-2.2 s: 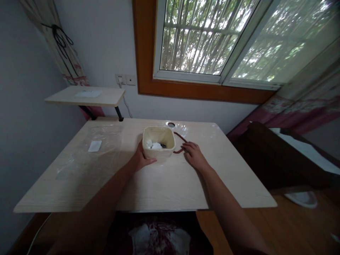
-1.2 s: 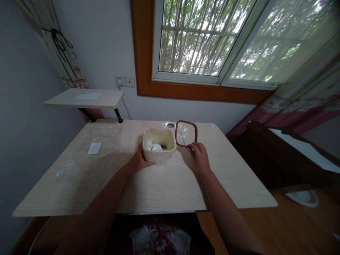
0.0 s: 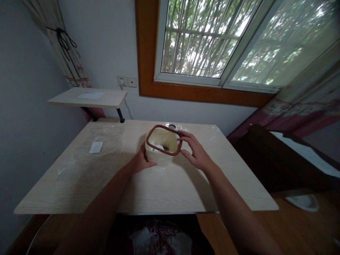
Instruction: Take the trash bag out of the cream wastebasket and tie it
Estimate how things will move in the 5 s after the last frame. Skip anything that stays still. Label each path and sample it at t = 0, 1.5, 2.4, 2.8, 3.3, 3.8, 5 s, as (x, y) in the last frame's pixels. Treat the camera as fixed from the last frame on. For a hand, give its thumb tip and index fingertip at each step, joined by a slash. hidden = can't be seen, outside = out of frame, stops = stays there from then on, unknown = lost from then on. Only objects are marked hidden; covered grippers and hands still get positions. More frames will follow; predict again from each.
left hand: (157, 165)/(149, 139) (156, 164)/(148, 139) (142, 148)/(137, 130) (153, 135)/(153, 124) (151, 138)/(154, 127) (151, 134)/(153, 126) (147, 147)/(151, 138)
right hand: (180, 151)/(178, 140) (171, 155)/(165, 137) (170, 154)/(163, 138) (170, 154)/(163, 136) (170, 156)/(167, 130) (169, 155)/(169, 130) (164, 161)/(165, 145)

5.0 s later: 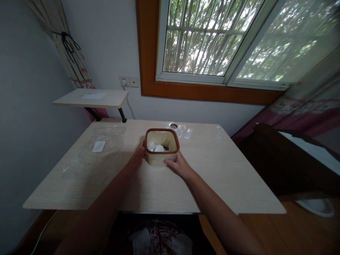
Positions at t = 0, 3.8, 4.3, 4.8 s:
cream wastebasket: (162, 147) hidden (96, 133) (95, 134)
brown wastebasket rim ring: (162, 141) hidden (91, 126) (92, 125)
right hand: (165, 161)/(166, 145) (182, 155)/(179, 147) (180, 155)/(178, 146) (181, 155)/(177, 148)

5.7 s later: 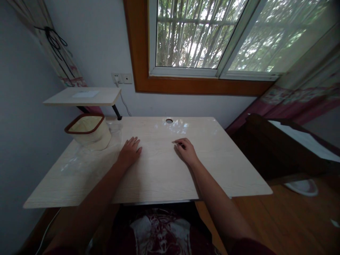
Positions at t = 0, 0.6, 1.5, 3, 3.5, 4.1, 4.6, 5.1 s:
left hand: (141, 148)/(141, 141) (139, 148)/(140, 141) (140, 143)/(143, 144) (149, 143)/(143, 156) (150, 143)/(144, 157) (149, 144)/(146, 157) (131, 135)/(134, 134) (100, 130)/(93, 130)
right hand: (178, 145)/(174, 142) (178, 146)/(174, 143) (175, 146)/(172, 145) (166, 143)/(170, 160) (164, 144)/(169, 160) (166, 142)/(169, 158) (169, 139)/(168, 139) (169, 141)/(167, 140)

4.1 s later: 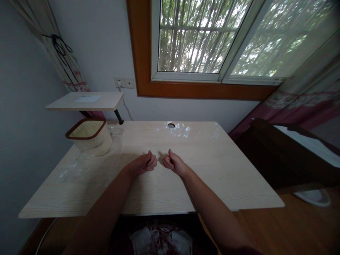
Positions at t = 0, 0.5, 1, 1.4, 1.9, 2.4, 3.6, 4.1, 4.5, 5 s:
cream wastebasket: (90, 137) (90, 137) (93, 137) (93, 137) (99, 137) (126, 135) (133, 134) (136, 137) (139, 137) (143, 138)
brown wastebasket rim ring: (86, 129) (86, 129) (89, 128) (87, 128) (93, 128) (126, 128) (132, 127) (136, 130) (138, 131) (143, 133)
left hand: (152, 151)/(148, 165) (133, 141)/(136, 140) (102, 136)/(95, 135) (103, 137)/(96, 137) (106, 137)/(101, 139) (136, 138)/(133, 140) (112, 133)/(120, 132) (125, 139)/(126, 136) (128, 141)/(122, 131) (131, 145)/(135, 140)
right hand: (170, 149)/(172, 166) (172, 145)/(172, 145) (172, 147)/(170, 146) (171, 148)/(169, 147) (170, 148)/(168, 148) (170, 148)/(167, 147) (173, 145)/(170, 145) (172, 145)/(170, 144) (171, 146)/(169, 144) (170, 145)/(167, 144)

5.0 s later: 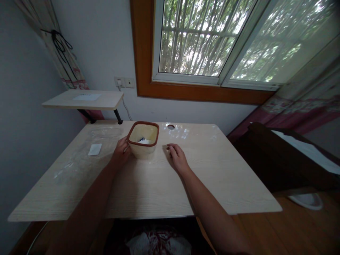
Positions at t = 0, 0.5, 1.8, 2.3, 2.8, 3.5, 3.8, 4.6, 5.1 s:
cream wastebasket: (143, 140) (153, 142) (160, 145) (164, 143) (161, 144) (161, 144) (161, 144) (159, 142) (158, 141)
brown wastebasket rim ring: (143, 134) (153, 137) (160, 145) (164, 143) (161, 144) (161, 143) (161, 143) (159, 140) (158, 140)
left hand: (131, 146)/(135, 141) (140, 152)/(144, 147) (153, 153)/(150, 139) unknown
right hand: (170, 147)/(167, 146) (164, 154)/(166, 141) unknown

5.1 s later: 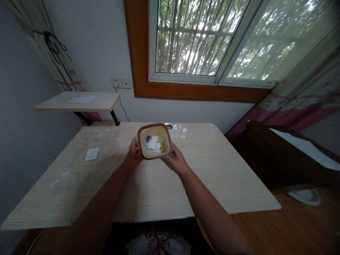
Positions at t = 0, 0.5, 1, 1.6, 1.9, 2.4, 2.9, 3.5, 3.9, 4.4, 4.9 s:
brown wastebasket rim ring: (155, 141) (153, 144) (154, 140) (156, 136) (156, 134) (155, 136) (155, 138) (155, 138) (157, 136) (158, 133) (155, 132)
left hand: (147, 155)/(142, 141) (141, 149)/(135, 139) (147, 155)/(142, 139) (147, 152)/(143, 140) (147, 152)/(141, 137) (147, 153)/(143, 138) (147, 152)/(139, 136) (147, 151)/(139, 136) (146, 151)/(142, 137) (144, 149)/(144, 139) (146, 150)/(143, 143)
right hand: (163, 156)/(166, 140) (166, 155)/(167, 140) (171, 151)/(170, 139) (173, 146)/(171, 141) (169, 150)/(171, 137) (163, 154)/(168, 140) (165, 153)/(175, 137) (165, 153)/(172, 139) (166, 152)/(174, 137) (167, 150)/(173, 137) (165, 151)/(168, 139)

